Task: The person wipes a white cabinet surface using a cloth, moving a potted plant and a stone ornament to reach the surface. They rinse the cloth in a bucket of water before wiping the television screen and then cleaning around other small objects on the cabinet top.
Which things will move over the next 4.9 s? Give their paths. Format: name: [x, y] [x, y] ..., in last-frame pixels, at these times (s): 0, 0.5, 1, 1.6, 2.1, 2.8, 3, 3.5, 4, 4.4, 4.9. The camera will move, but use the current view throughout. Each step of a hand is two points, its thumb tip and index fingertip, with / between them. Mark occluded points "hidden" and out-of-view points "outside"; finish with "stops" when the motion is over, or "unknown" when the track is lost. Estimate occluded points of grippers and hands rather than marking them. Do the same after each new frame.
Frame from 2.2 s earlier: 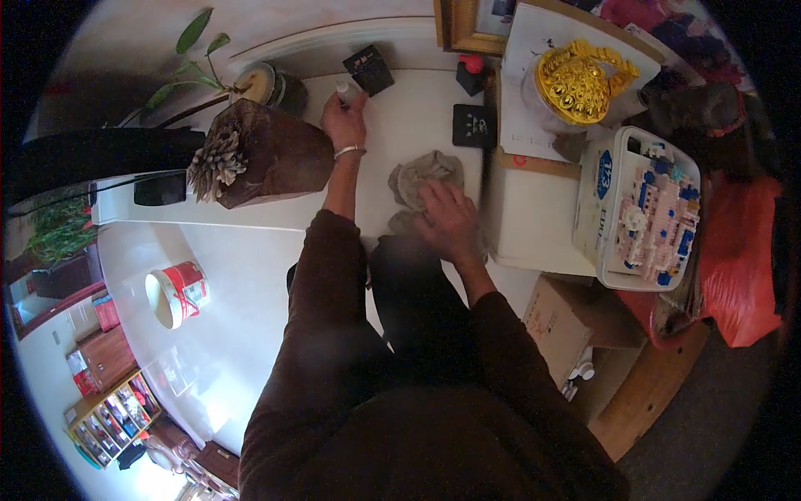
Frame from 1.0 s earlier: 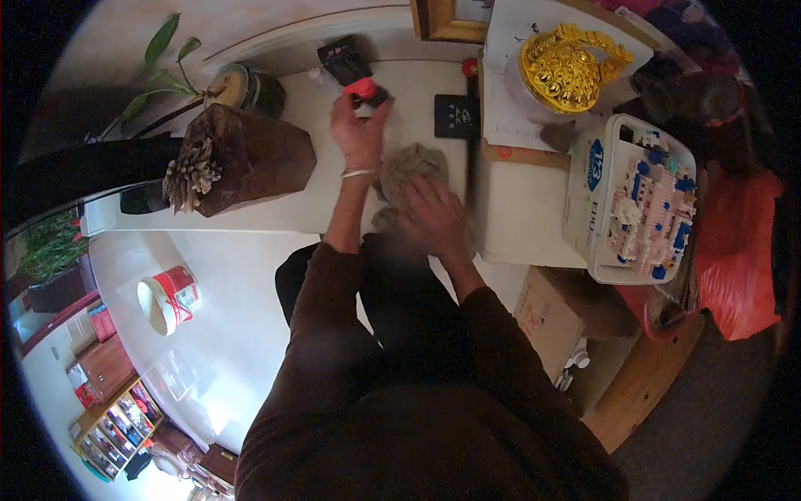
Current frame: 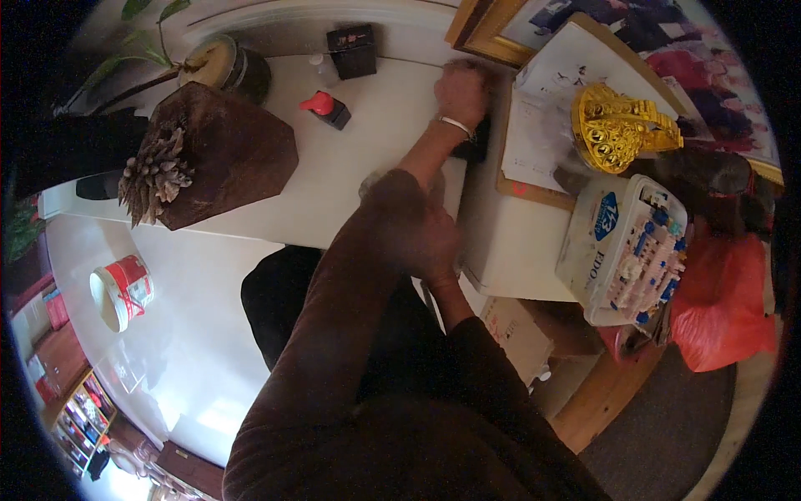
gray cleaning cloth: [425, 188] [406, 182] [404, 175] [415, 191] [404, 179] [436, 148] [422, 184] [421, 231] [464, 116] [447, 138] [423, 175]
small red and gold ornament: [464, 94] [430, 112] [384, 167] [350, 199] [328, 221] [311, 238] [299, 231] [294, 227] [309, 232] [303, 221] [307, 216]
flat black square box: [473, 140] [473, 140] [473, 140] [481, 132] [350, 213] [327, 235] [314, 231] [308, 229] [326, 225] [317, 219] [319, 217]
left hand: [486, 81]/[482, 73] [414, 107]/[425, 93] [372, 150]/[394, 126] [469, 152]/[472, 115] [365, 222]/[344, 176] [345, 245]/[332, 207] [331, 232]/[315, 200] [325, 226]/[317, 202] [339, 233]/[327, 197] [334, 223]/[320, 192] [337, 215]/[325, 186]
right hand: [398, 241]/[410, 211] [390, 220]/[400, 185] [393, 206]/[404, 174] [394, 220]/[404, 195] [400, 211]/[408, 178] [440, 125]/[460, 102] [437, 192]/[449, 170] [428, 252]/[440, 223] [431, 92]/[433, 67] [445, 137]/[453, 112] [417, 140]/[427, 109]

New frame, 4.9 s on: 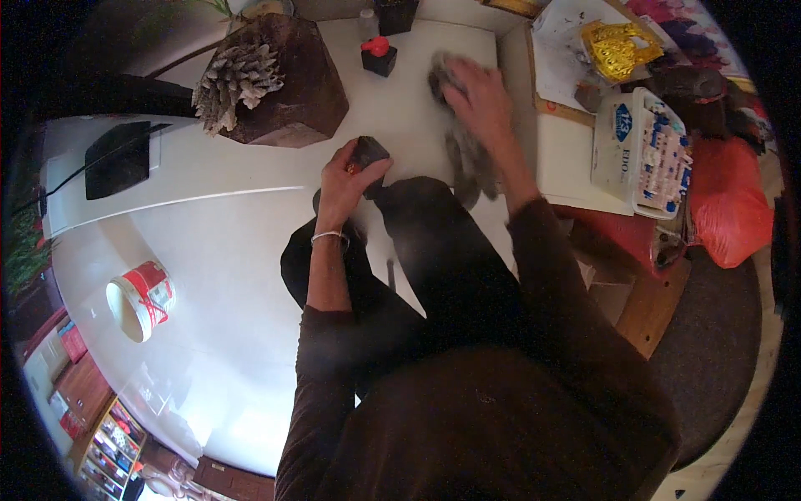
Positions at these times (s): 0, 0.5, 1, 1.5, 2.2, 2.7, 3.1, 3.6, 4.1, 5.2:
gray cleaning cloth: [457, 119] [408, 112] [438, 140] [450, 143] [445, 139] [450, 137] [445, 137] [453, 139] [454, 141] [440, 137]
small red and gold ornament: [354, 167] [365, 144] hidden hidden [446, 66] [495, 38] [495, 38] [408, 31] [427, 17] [524, 28]
flat black square box: [370, 160] [388, 134] [478, 66] [484, 72] [492, 66] stops
left hand: [386, 160]/[364, 141] [402, 143]/[377, 114] [482, 86]/[463, 54] [484, 85]/[476, 56] [420, 30]/[449, 45] [469, 35]/[462, 23] [419, 17]/[342, 11] [435, 44]/[386, 26] [444, 39]/[417, 15] [379, 15]/outside
right hand: [448, 88]/[452, 62] [405, 156]/[390, 141] [431, 177]/[424, 165] [429, 181]/[421, 161] [431, 179]/[423, 158] [434, 173]/[430, 162] [431, 176]/[424, 160] [432, 179]/[431, 165] [434, 172]/[432, 160] [433, 177]/[429, 157]

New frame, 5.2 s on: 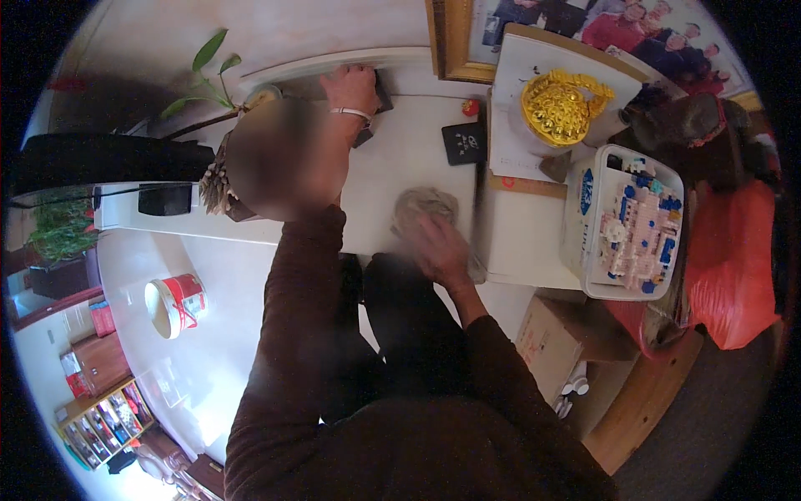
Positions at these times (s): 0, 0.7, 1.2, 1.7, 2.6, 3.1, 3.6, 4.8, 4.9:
gray cleaning cloth: [425, 210] [423, 210] [424, 211] [423, 211] hidden hidden hidden [455, 293] [448, 252]
small clear plastic bottle: [344, 108] [344, 108] [344, 108] [344, 108] [352, 108] [356, 108] [437, 106] [439, 98] [439, 98]
black ink bottle with red cap: [362, 135] [362, 135] [362, 135] [362, 135] [456, 99] stops
upright black carton: [376, 91] [424, 92] [412, 88] [404, 90] stops
left hand: [372, 96]/[366, 65] [428, 101]/[426, 69] [404, 97]/[404, 67] [367, 141]/[333, 140] [453, 119]/[439, 103] [376, 110]/[352, 103] [444, 119]/[431, 102] [340, 256]/[336, 246] [339, 260]/[336, 250]
right hand: [418, 247]/[411, 229] [415, 250]/[406, 230] [416, 249]/[407, 232] [421, 244]/[412, 233] [417, 250]/[408, 232] [418, 247]/[410, 229] [419, 249]/[410, 230] [446, 268]/[447, 250] [453, 225]/[453, 205]

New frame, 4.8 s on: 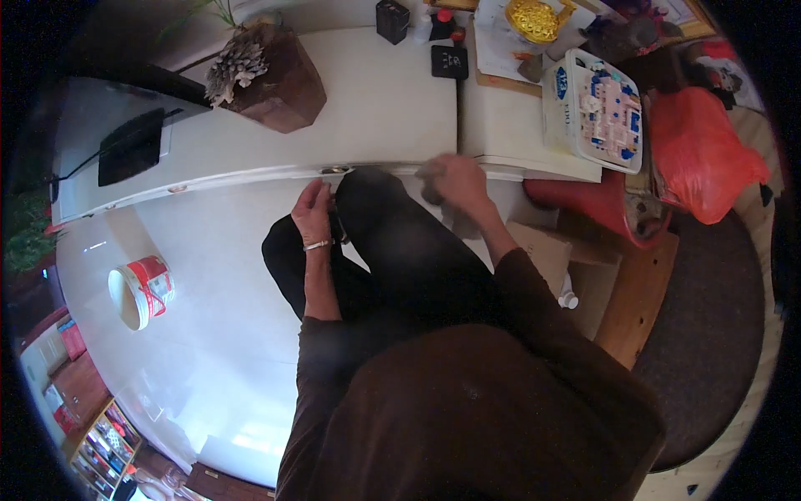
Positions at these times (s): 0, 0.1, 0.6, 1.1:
gray cleaning cloth: [448, 203] [437, 162] [440, 130] [475, 206]
right hand: [436, 178]/[434, 163] [440, 135]/[436, 118] [432, 144]/[431, 122] [470, 188]/[465, 153]

